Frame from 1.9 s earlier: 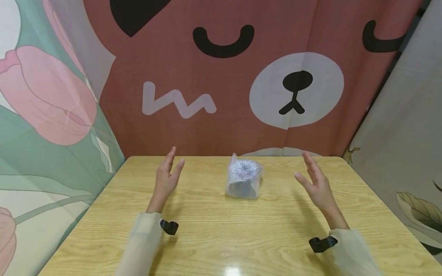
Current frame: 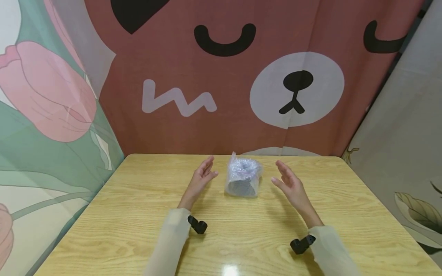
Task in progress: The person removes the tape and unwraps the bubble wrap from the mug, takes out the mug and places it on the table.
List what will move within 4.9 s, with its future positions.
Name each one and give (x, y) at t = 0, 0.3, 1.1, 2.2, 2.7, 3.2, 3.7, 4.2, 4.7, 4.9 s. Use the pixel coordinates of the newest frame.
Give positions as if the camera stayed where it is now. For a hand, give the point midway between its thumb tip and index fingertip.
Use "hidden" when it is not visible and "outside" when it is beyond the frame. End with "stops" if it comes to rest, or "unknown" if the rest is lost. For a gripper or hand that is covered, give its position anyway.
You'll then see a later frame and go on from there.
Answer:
left hand: (216, 164) (220, 165) (227, 168) (231, 170) (231, 170) (231, 170) stops
right hand: (279, 170) (276, 169) (270, 170) (247, 167) (241, 171) (239, 176) stops

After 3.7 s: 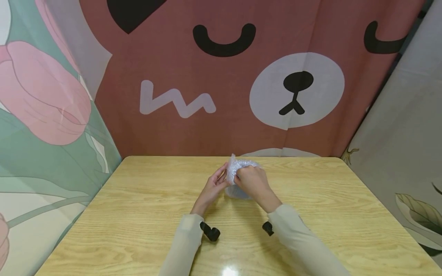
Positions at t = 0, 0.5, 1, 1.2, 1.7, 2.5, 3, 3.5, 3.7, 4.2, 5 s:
clear tape strip: hidden hidden hidden hidden hidden (238, 174) (240, 174) (242, 173) (243, 173) (244, 171) (254, 170)
right hand: (241, 180) (241, 180) (242, 179) (243, 178) (243, 177) (244, 173) (246, 171) (248, 169) (248, 169) (250, 168) (258, 166)

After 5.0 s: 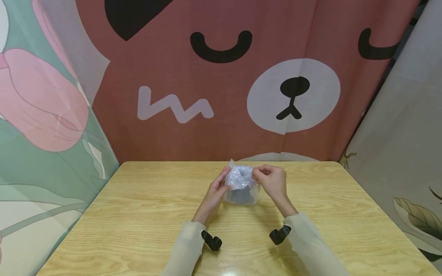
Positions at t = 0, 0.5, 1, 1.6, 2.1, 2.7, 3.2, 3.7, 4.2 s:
clear tape strip: (251, 175) (255, 176) (257, 177) (260, 179) (259, 179) (260, 178) hidden hidden hidden
right hand: (256, 170) (261, 170) (266, 172) (269, 174) (269, 174) (271, 173) (271, 169) (267, 170) (262, 174)

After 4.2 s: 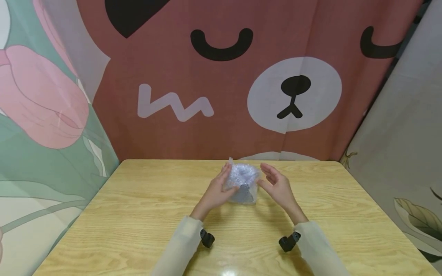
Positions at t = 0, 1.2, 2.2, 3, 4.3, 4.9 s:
left hand: (237, 176) (237, 177) (236, 175) (229, 171) (217, 166) (215, 168)
right hand: (261, 173) (252, 176) stops

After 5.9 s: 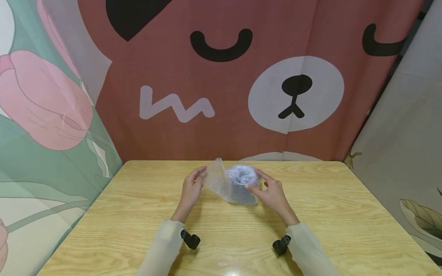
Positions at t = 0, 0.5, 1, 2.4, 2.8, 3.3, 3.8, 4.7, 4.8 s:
left hand: (206, 171) (203, 173) (200, 175) (196, 182) (196, 180) (196, 176) (196, 171) (225, 181) (228, 182)

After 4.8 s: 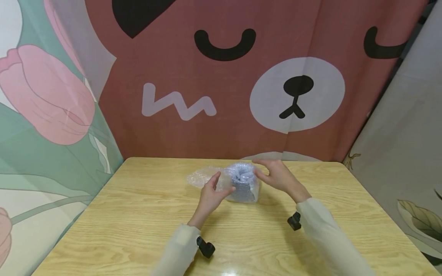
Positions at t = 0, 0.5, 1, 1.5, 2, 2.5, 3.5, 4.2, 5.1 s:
left hand: (229, 180) (233, 181) (234, 180) (235, 180) (238, 178) stops

